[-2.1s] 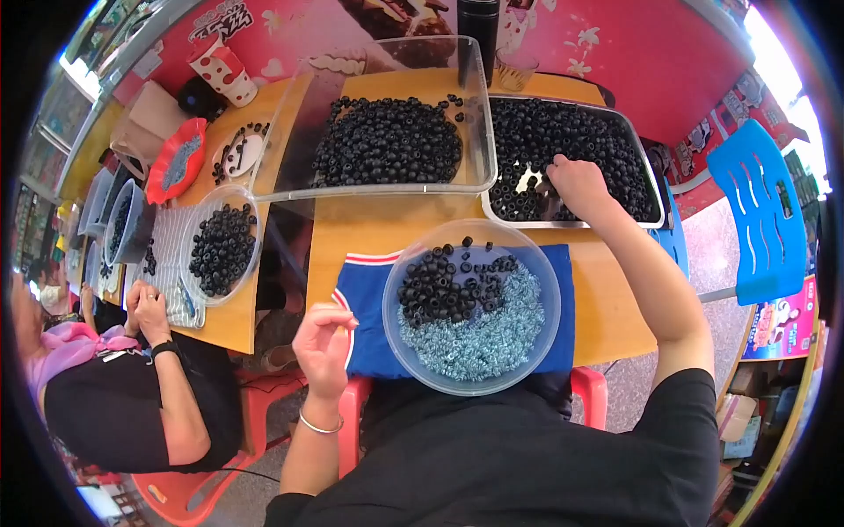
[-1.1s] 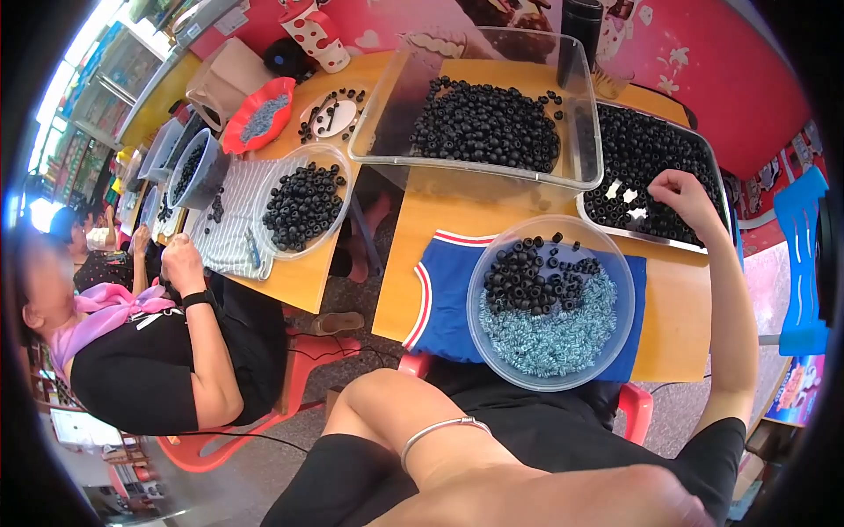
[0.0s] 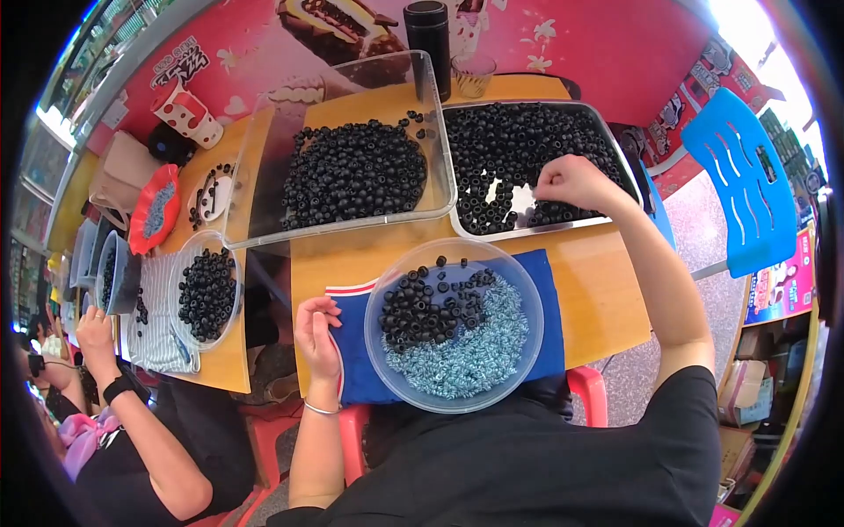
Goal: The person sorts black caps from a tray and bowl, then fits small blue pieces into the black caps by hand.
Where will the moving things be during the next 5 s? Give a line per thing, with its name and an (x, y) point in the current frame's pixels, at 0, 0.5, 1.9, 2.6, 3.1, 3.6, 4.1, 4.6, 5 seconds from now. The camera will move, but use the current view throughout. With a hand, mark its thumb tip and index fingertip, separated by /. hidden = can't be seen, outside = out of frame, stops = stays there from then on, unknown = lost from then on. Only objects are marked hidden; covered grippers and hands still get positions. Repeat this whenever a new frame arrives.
small bunch of black caps: hidden hidden hidden hidden (517, 204) (502, 243) hidden hidden hidden
right hand: (543, 191)/(544, 193) (540, 201)/(539, 199) (528, 184)/(520, 176) (523, 193)/(515, 184) (520, 212)/(519, 201) (503, 244)/(501, 237) (519, 186)/(514, 180) (522, 181)/(514, 170) (518, 187)/(510, 176)

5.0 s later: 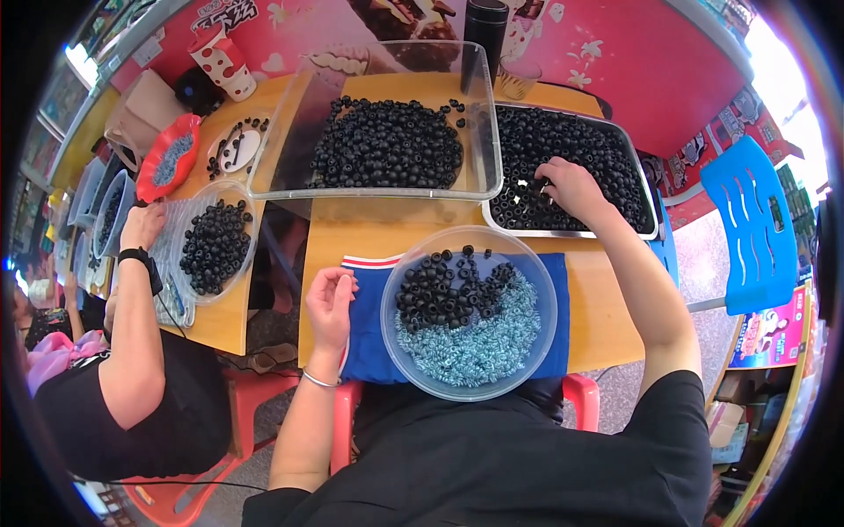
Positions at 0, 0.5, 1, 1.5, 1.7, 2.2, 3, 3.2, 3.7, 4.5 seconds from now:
left hand: (345, 277)/(349, 274) (346, 276)/(349, 275) (347, 277)/(350, 276) (348, 277)/(350, 277) (348, 277)/(350, 276) (350, 277)/(350, 274) (351, 277)/(352, 276) (349, 276)/(351, 275) (351, 276)/(351, 277) outside
right hand: (548, 190)/(543, 179) (549, 190)/(540, 184) (553, 186)/(546, 178) (517, 277)/(506, 276) (528, 237)/(518, 234) (563, 172)/(558, 171) (556, 174)/(552, 171) (556, 174)/(550, 169) (558, 186)/(551, 178) (531, 256)/(525, 244)

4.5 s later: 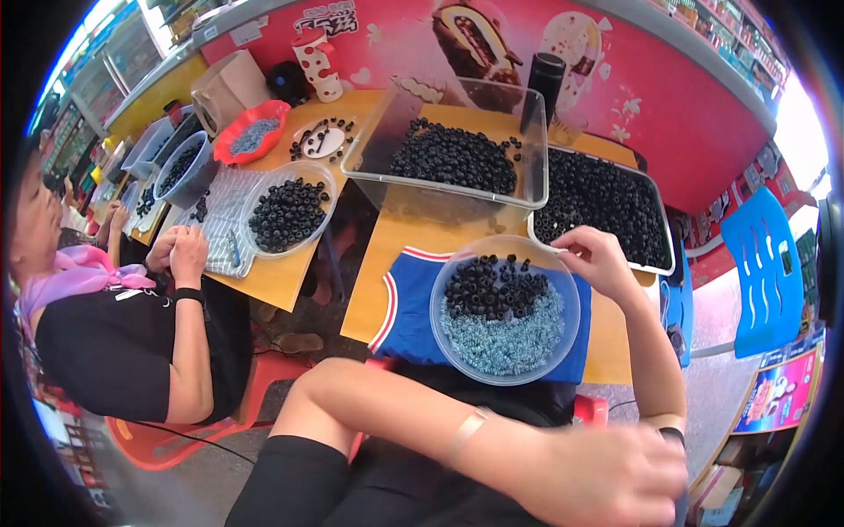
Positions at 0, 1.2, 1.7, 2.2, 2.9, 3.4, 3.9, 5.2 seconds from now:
left hand: (627, 516)/(654, 506) (416, 257)/(424, 262) (424, 260)/(429, 267) stops
right hand: (563, 257)/(559, 247) (616, 230)/(614, 222) (596, 218)/(592, 218) (596, 216)/(593, 217) (594, 220)/(594, 215) (582, 229)/(584, 220) (582, 222)/(579, 220) (590, 184)/(585, 190)

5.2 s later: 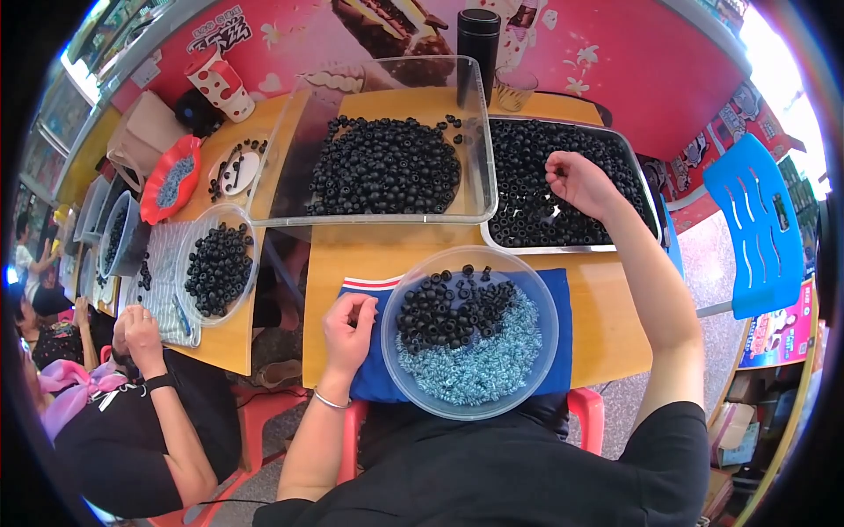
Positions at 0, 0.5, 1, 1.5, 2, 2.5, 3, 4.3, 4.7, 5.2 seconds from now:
right hand: (552, 162)/(546, 170) (545, 197)/(540, 194) (575, 144)/(568, 153) (549, 188)/(544, 182) (544, 192)/(541, 181) (571, 206)/(556, 207) (549, 262)/(538, 256) (607, 283)/(601, 286) stops

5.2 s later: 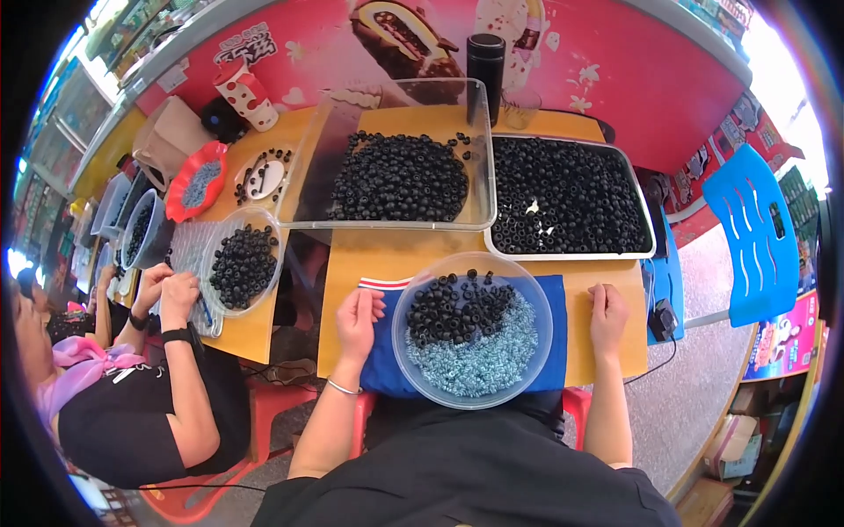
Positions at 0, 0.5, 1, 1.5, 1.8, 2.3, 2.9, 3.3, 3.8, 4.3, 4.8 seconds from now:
left hand: (365, 289)/(379, 296) (417, 307)/(417, 299) (449, 322)/(456, 308) (448, 314)/(449, 301) (450, 317)/(450, 304) (465, 336)/(470, 322) (453, 327)/(458, 318) (469, 334)/(471, 318) (472, 335)/(474, 318) (473, 330)/(477, 320) (461, 328)/(469, 314)
right hand: (599, 286)/(594, 290) (596, 288)/(592, 291) (596, 289)/(592, 290) (594, 289)/(591, 291) (594, 288)/(591, 290) (598, 287)/(596, 286) (511, 320)/(511, 312) (515, 317)/(511, 309) (521, 317)/(518, 309) (522, 315)/(521, 305) (494, 320)/(493, 313)

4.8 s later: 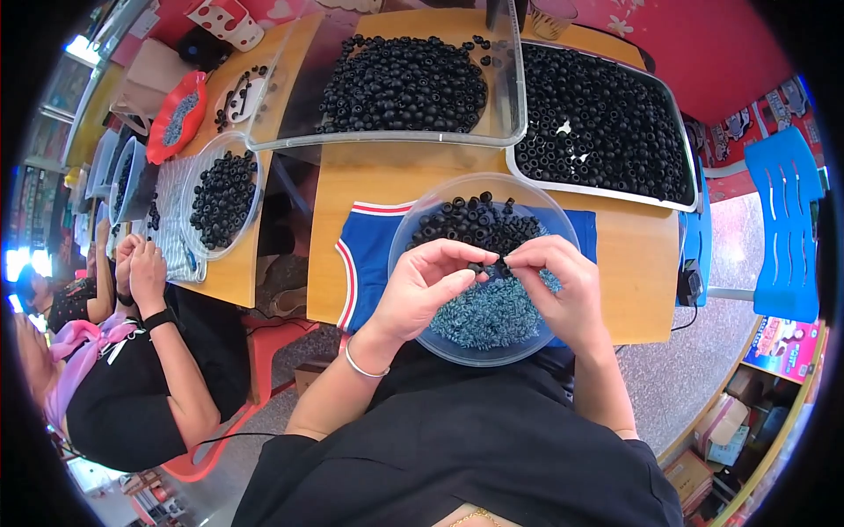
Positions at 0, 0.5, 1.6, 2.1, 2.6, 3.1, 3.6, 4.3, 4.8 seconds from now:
black cap: (498, 265) (476, 282) (471, 285) (463, 275) (470, 279) (468, 287) (470, 290) (468, 288) (472, 304)
small blue piece: hidden hidden hidden hidden (505, 272) (489, 289) (478, 294) hidden hidden
left hand: (473, 276)/(484, 258) (467, 289)/(471, 270) (461, 286)/(471, 273) (449, 271)/(468, 259) (456, 279)/(475, 266) (458, 292)/(464, 275) (460, 291)/(468, 274) (460, 293)/(465, 276) (464, 298)/(473, 253)
right hand: (517, 268)/(515, 259) (485, 291)/(491, 279) (530, 249)/(526, 240) (525, 242)/(519, 228) (515, 271)/(508, 253) (494, 295)/(492, 280) (486, 301)/(485, 290) (483, 299)/(485, 292) (476, 320)/(469, 291)

